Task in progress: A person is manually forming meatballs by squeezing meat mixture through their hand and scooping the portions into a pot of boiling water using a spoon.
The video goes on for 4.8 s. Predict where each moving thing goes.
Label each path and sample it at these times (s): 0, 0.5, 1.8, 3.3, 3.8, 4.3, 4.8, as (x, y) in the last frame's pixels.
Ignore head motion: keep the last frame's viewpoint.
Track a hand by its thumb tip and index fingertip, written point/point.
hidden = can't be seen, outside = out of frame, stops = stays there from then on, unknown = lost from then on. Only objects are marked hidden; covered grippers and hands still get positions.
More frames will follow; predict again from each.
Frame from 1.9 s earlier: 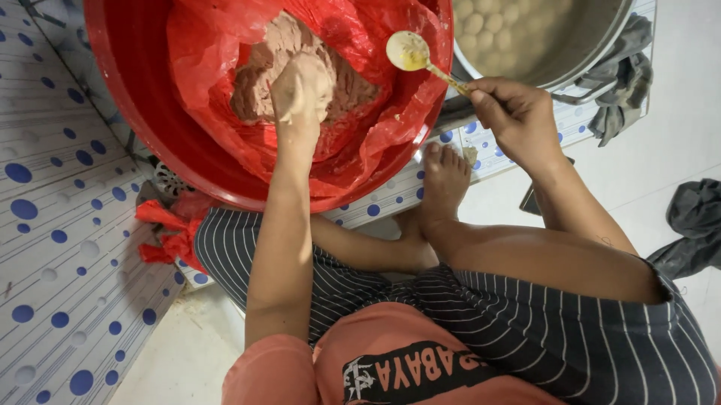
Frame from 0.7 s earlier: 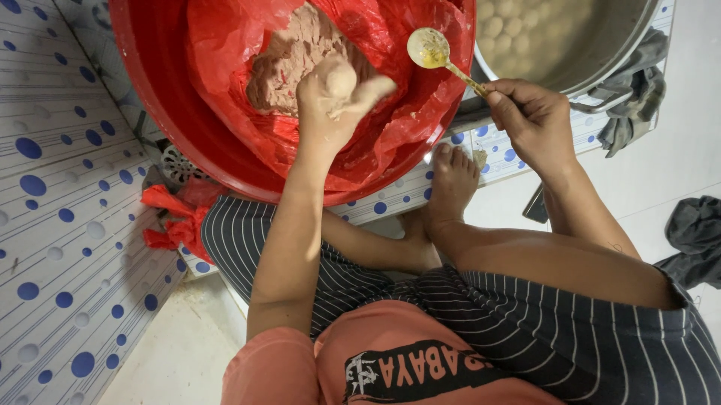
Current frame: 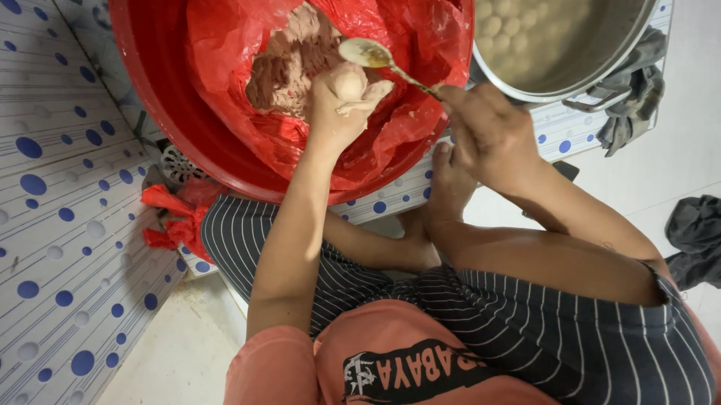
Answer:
yellowish spoon: (393, 68) (386, 106) (389, 93) (398, 114) (549, 16) (513, 6) outside
raw meatball: (348, 84) (362, 95) hidden hidden hidden hidden hidden
left hand: (381, 92)/(371, 86) (372, 94)/(364, 82) (350, 86)/(333, 50) (383, 69)/(376, 68) (371, 75)/(356, 80) (370, 83)/(357, 79) (380, 73)/(374, 65)
right hand: (457, 103)/(443, 91) (438, 122)/(427, 117) (435, 125)/(422, 110) (446, 125)/(433, 124) (556, 24)/(548, 24) (533, 30)/(526, 20) (561, 35)/(555, 26)

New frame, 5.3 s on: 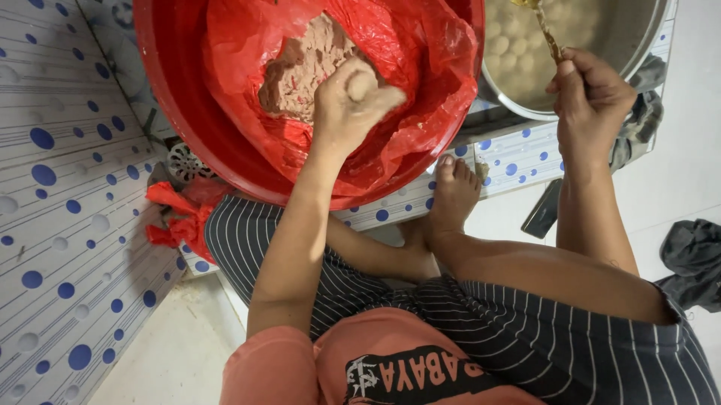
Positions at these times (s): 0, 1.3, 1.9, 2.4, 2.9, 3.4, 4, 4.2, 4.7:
yellowish spoon: (541, 16) (395, 79) (404, 111) (523, 20) (405, 117) (396, 128) (476, 70) (480, 65) (478, 64)
raw meatball: (360, 85) (353, 94) (381, 98) hidden hidden hidden hidden hidden hidden
left hand: (398, 96)/(374, 95) (391, 97)/(372, 90) (364, 97)/(356, 97) (352, 93)/(352, 89) (376, 108)/(367, 75) (337, 63)/(346, 78) (393, 102)/(370, 94) (375, 83)/(365, 102) (384, 91)/(367, 101)
right hand: (565, 61)/(560, 52) (465, 116)/(449, 105) (458, 133)/(449, 129) (540, 52)/(534, 43) (450, 136)/(439, 128) (439, 139)/(429, 133) (524, 104)/(516, 94) stops

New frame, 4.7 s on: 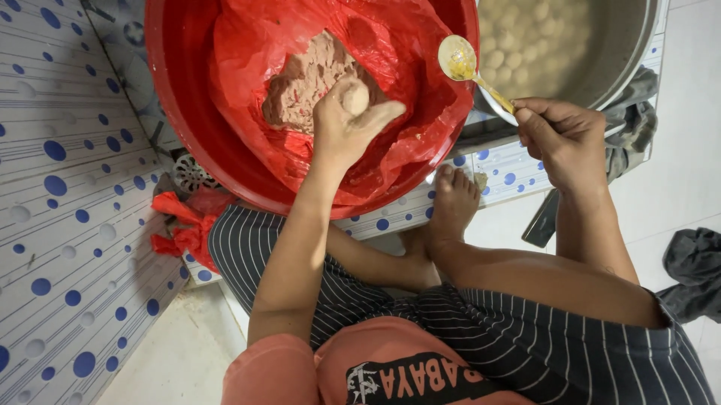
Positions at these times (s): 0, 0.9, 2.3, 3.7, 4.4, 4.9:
yellowish spoon: (475, 78) (462, 80) (543, 49) (576, 46) (532, 35) (557, 45)
raw meatball: (354, 98) (353, 102) (529, 35) hidden hidden hidden
left hand: (385, 103)/(369, 113) (389, 107)/(380, 92) (351, 118)/(346, 128) (356, 116)/(329, 106) (319, 69)/(331, 90) (352, 90)/(335, 80)
right hand: (523, 111)/(515, 103) (508, 117)/(503, 108) (566, 87)/(557, 78) (593, 88)/(586, 77) (560, 66)/(551, 54) (575, 85)/(572, 75)

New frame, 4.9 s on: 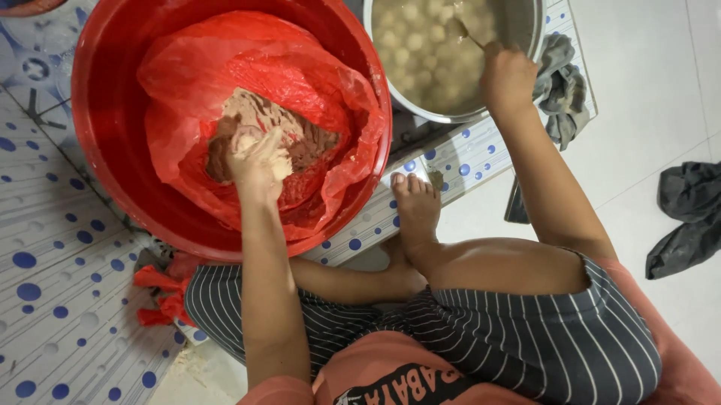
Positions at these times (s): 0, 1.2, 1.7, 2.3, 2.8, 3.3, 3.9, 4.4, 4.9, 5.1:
yellowish spoon: (469, 36) (437, 40) (444, 34) (441, 37) (330, 111) (302, 142) (424, 73) (441, 55) (348, 160) (341, 160)
raw meatball: (247, 143) (265, 142) (259, 139) (260, 146) (274, 149) (274, 145) (402, 56) hidden hidden hidden
left hand: (281, 132)/(266, 126) (292, 132)/(291, 132) (296, 139)/(281, 137) (289, 141)/(282, 149) (314, 147)/(291, 137) (308, 137)/(298, 138) (290, 135)/(286, 140) (295, 130)/(271, 149) (335, 147)/(334, 138) (322, 131)/(315, 127)
right hand: (498, 67)/(492, 59) (474, 77)/(470, 69) (479, 72)/(474, 65) (477, 75)/(471, 67) (396, 134)/(380, 128) (358, 160)/(344, 154) (455, 99)/(450, 96) (455, 94)/(454, 88) (367, 166)/(358, 163) (373, 164)/(364, 162)

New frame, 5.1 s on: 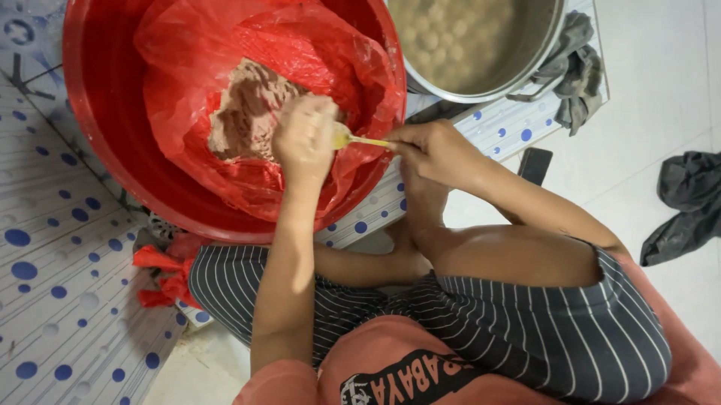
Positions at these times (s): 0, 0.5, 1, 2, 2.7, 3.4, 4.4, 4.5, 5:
yellowish spoon: (354, 138) (387, 106) (394, 101) (401, 96) (403, 94) (389, 78) (347, 133) (384, 100) (466, 21)
raw meatball: hidden (257, 107) (278, 123) (271, 123) (276, 126) (283, 126) (323, 126) (360, 88) hidden
left hand: (332, 108)/(325, 103) (285, 108)/(274, 99) (318, 112)/(301, 115) (278, 110)/(274, 118) (291, 112)/(289, 120) (313, 112)/(305, 118) (320, 123)/(316, 124) (318, 115)/(308, 129) (314, 111)/(296, 131)
right hand: (387, 144)/(378, 141) (425, 123)/(414, 121) (431, 118)/(423, 117) (434, 112)/(426, 110) (437, 112)/(429, 109) (426, 101)/(414, 94) (389, 142)/(380, 136) (421, 119)/(412, 116) (476, 32)/(462, 21)

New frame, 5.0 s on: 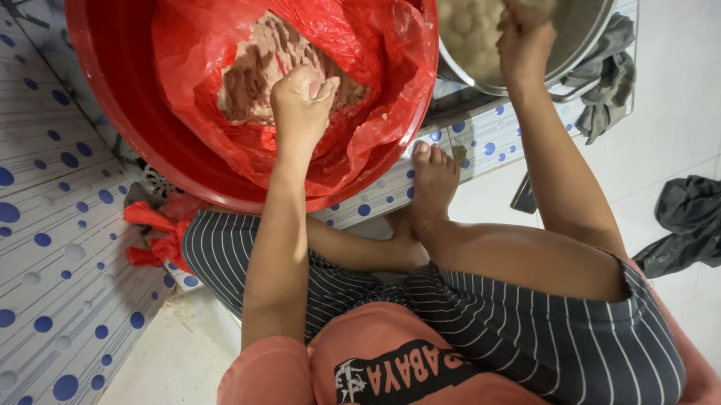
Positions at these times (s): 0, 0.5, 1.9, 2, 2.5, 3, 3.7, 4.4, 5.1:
yellowish spoon: (507, 7) (359, 132) (412, 86) (412, 86) (414, 83) (415, 82) (345, 73) (468, 37) (400, 64)
raw meatball: hidden hidden (286, 81) (291, 83) (300, 84) (296, 79) (314, 89) (446, 8) hidden
left hand: (335, 81)/(314, 99) (334, 99)/(328, 73) (323, 74)/(310, 70) (330, 82)/(316, 79) (336, 80)/(327, 73) (324, 81)/(317, 93) (354, 92)/(342, 81) (320, 88)/(324, 97) (331, 84)/(317, 92)
right hand: (515, 21)/(502, 6) (404, 138)/(389, 131) (458, 107)/(444, 98) (459, 107)/(445, 97) (459, 105)/(447, 92) (460, 104)/(449, 90) (426, 99)/(394, 83) (492, 74)/(483, 69) (445, 94)/(441, 100)

